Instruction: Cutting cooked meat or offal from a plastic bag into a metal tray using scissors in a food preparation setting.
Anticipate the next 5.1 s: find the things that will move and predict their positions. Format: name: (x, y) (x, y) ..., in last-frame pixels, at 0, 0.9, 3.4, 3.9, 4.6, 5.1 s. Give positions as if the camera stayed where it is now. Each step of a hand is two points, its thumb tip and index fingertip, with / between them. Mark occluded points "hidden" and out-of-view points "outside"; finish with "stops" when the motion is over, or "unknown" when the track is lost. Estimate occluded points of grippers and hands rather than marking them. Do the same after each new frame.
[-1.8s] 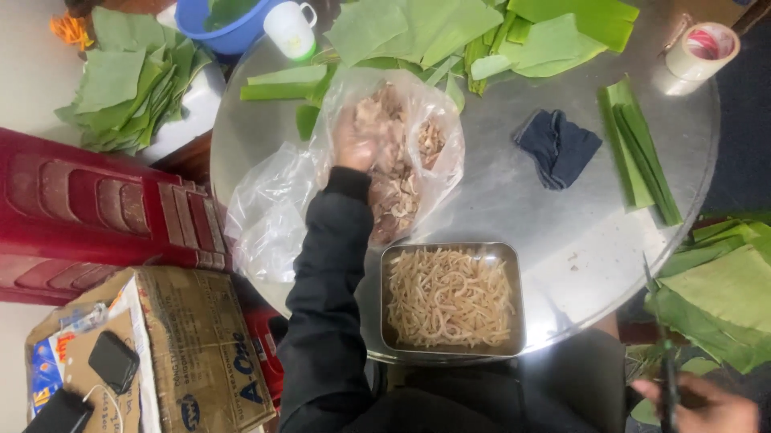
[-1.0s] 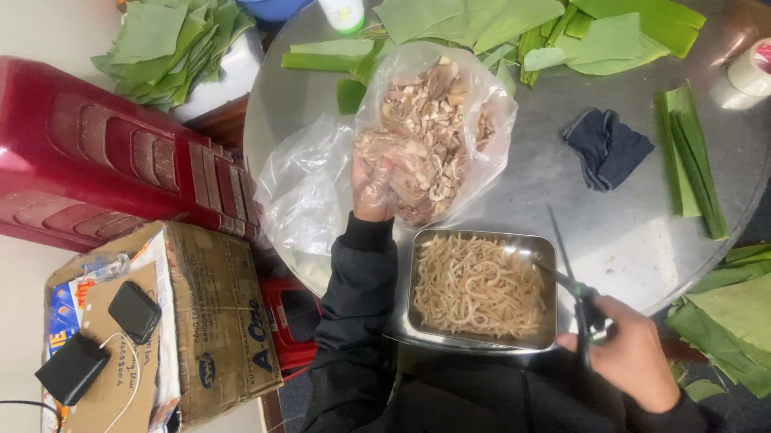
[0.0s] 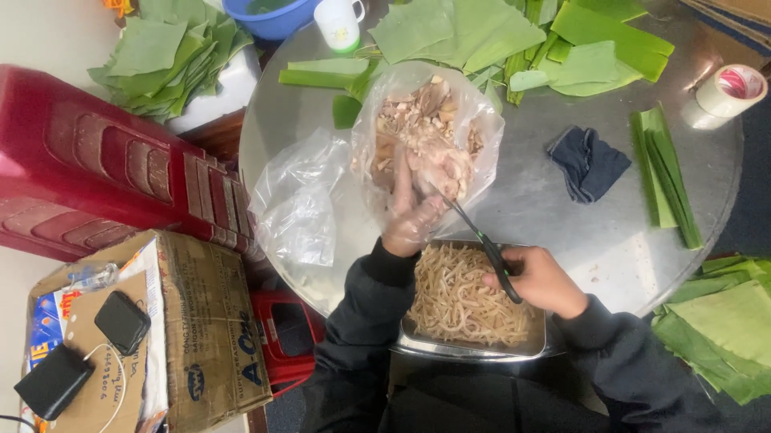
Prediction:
black-handled scissors: (482, 238) (469, 235) (539, 148) (559, 129) (524, 107) (514, 128)
clear plastic bag of meat: (428, 144) (428, 144) (431, 149) (441, 119) (436, 141) (432, 138)
large pinkish meat chunk: (438, 166) (444, 178) (423, 134) hidden hidden hidden
left hand: (431, 188)/(401, 139) (451, 215)/(411, 169) (522, 230)/(541, 177) (459, 124)/(464, 124) (463, 177)/(484, 143) (411, 108)/(399, 118)
right hand: (475, 278)/(493, 279) (462, 272)/(472, 265) (579, 173)/(578, 178) (599, 154)/(577, 170) (571, 119)/(558, 148) (578, 161)/(556, 168)

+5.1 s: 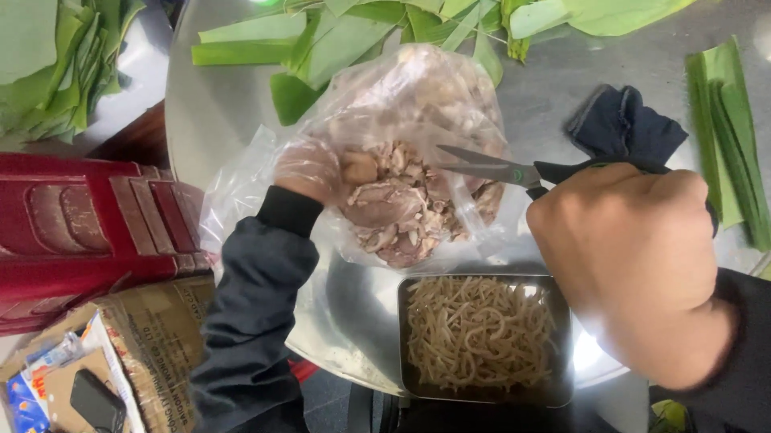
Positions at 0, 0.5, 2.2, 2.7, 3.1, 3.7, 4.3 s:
black-handled scissors: (530, 176) (503, 197) (718, 274) (740, 361) (731, 374) (733, 383) (705, 364)
clear plastic bag of meat: (407, 159) (406, 156) (412, 166) (415, 170) (416, 179) (410, 165) (415, 171)
smooth tan offal slab: (359, 166) (389, 185) (399, 202) stops
left hand: (369, 121)/(356, 134) (414, 212)/(413, 190) (349, 162)/(331, 134) (288, 198)/(329, 130) (379, 198)/(360, 211) (355, 144)/(343, 147) (355, 188)/(342, 135)
right hand: (641, 241)/(606, 258) (619, 246)/(591, 276) (710, 327)/(718, 286) (717, 408)/(732, 407) (708, 420)/(719, 410) (709, 432)/(730, 422) (695, 427)/(704, 394)

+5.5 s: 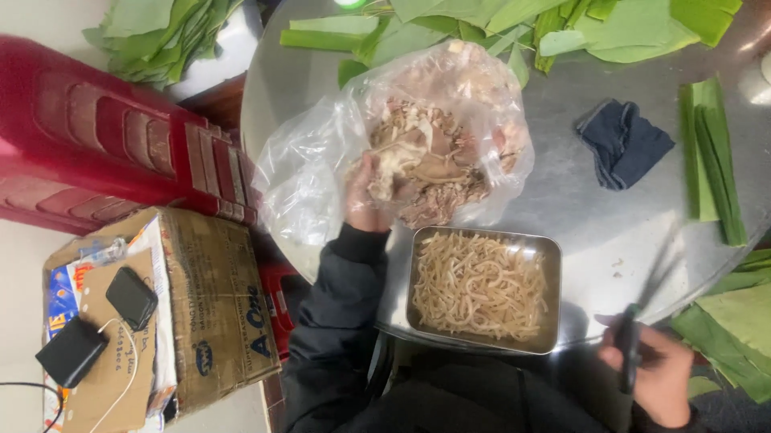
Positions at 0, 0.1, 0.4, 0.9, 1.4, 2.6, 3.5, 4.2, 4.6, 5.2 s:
black-handled scissors: (634, 313) (600, 311) (533, 271) (530, 266) (529, 264) (537, 254) (548, 271) (546, 268) (534, 258) (468, 246)
cream-colored folded offal piece: (395, 162) (393, 164) (416, 195) (420, 203) (441, 208) (439, 117) (437, 124) stops
small pale fatty meat piece: hidden hidden hidden hidden hidden hidden hidden (389, 123) (406, 158) (420, 214)
left hand: (370, 155)/(395, 156) (360, 159)/(396, 149) (396, 192)/(424, 180) (437, 206)/(405, 176) (439, 217)/(427, 187) (463, 154)/(435, 115) (367, 131)/(361, 135) (392, 122)/(401, 103) (409, 156)/(415, 152) (424, 211)/(417, 198)
right hand: (600, 354)/(606, 342) (577, 352)/(587, 341) (528, 325)/(536, 316) (520, 315)/(529, 301) (522, 319)/(529, 291) (539, 308)/(549, 285) (553, 317)/(574, 299) (550, 315)/(571, 295) (529, 309)/(544, 290) (459, 302)/(487, 287)

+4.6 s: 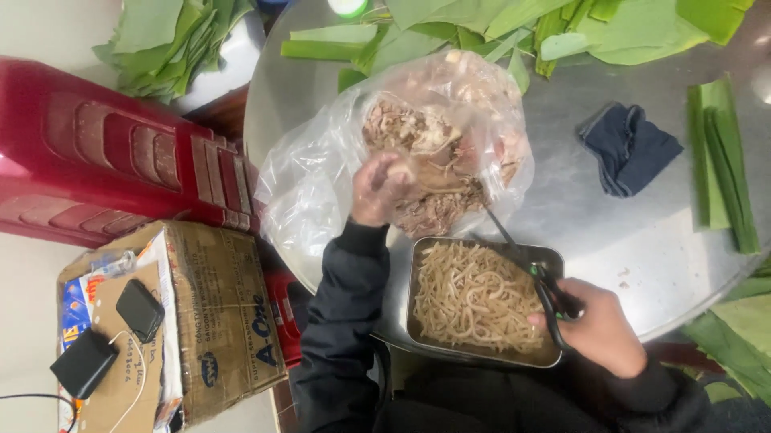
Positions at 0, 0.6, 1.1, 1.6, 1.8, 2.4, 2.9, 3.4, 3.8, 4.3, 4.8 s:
black-handled scissors: (534, 269) (464, 260) (454, 255) (457, 252) (460, 256) (457, 260) (442, 257) (442, 251) (440, 246) (436, 225) (428, 228)
small pale fatty meat piece: (399, 172) (412, 230) (414, 241) (418, 236) (410, 234) (404, 238) (407, 223) (408, 225) (407, 217) (397, 197) (390, 208)
left hand: (402, 171)/(408, 166) (416, 227)/(409, 213) (409, 238)/(406, 226) (420, 244)/(406, 213) (410, 235)/(406, 220) (407, 239)/(408, 227) (399, 210)/(401, 199) (408, 221)/(413, 214) (409, 205)/(413, 196) (399, 184)/(404, 177) (390, 199)/(393, 212)
right hand: (529, 322)/(545, 303) (456, 317)/(484, 301) (446, 300)/(472, 295) (451, 302)/(479, 300) (457, 307)/(486, 296) (450, 310)/(474, 303) (434, 302)/(460, 315) (428, 294)/(452, 302) (429, 288)/(460, 304) (424, 263)/(450, 280) (420, 280)/(450, 280)

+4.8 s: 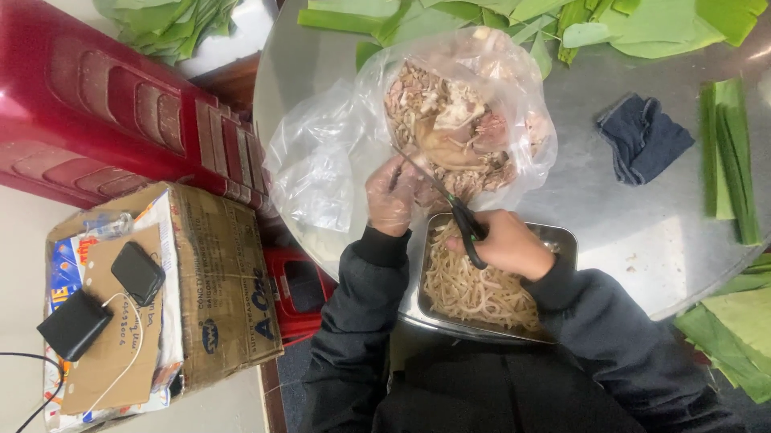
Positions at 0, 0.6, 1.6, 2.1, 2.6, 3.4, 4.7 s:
left hand: (419, 164)/(423, 175) (413, 161)/(407, 150) (430, 159)/(433, 160) (413, 146)/(409, 137) (408, 156)/(402, 147) (409, 148)/(400, 138) (421, 157)/(420, 147)
right hand: (440, 248)/(468, 252) (437, 246)/(470, 265) (436, 231)/(465, 251) (444, 231)/(467, 243) (436, 238)/(469, 249) stops

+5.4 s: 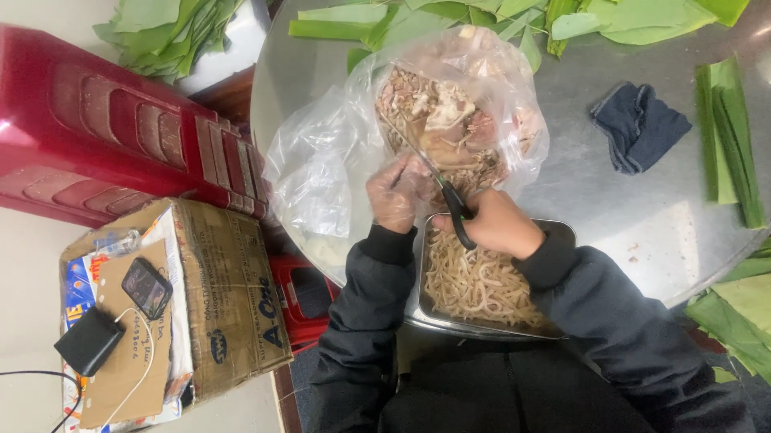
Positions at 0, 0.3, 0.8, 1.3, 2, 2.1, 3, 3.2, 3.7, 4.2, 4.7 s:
black-handled scissors: (442, 184) (442, 180) (438, 171) (446, 193) (461, 175) (463, 170) (440, 168) (440, 170) (437, 167) (445, 157) (439, 165)
small pale fatty meat piece: (417, 167) (408, 159) (402, 149) (405, 162) (427, 146) (425, 142) (403, 142) (396, 144) (394, 144) (379, 135) (390, 138)
left hand: (419, 161)/(421, 158) (406, 149)/(403, 140) (405, 149)/(401, 140) (412, 166)/(403, 151) (432, 148)/(424, 135) (432, 144)/(425, 132) (403, 147)/(398, 135) (398, 147)/(390, 136) (401, 150)/(391, 138) (378, 141)/(368, 126) (392, 137)/(385, 123)
right hand: (428, 226)/(467, 240) (430, 215)/(467, 230) (429, 221)/(466, 219) (432, 238)/(472, 242) (446, 220)/(490, 232) (448, 215)/(490, 229) (430, 204)/(465, 220) (431, 217)/(460, 220) (426, 213)/(463, 216) (431, 204)/(468, 206) (429, 204)/(467, 211)

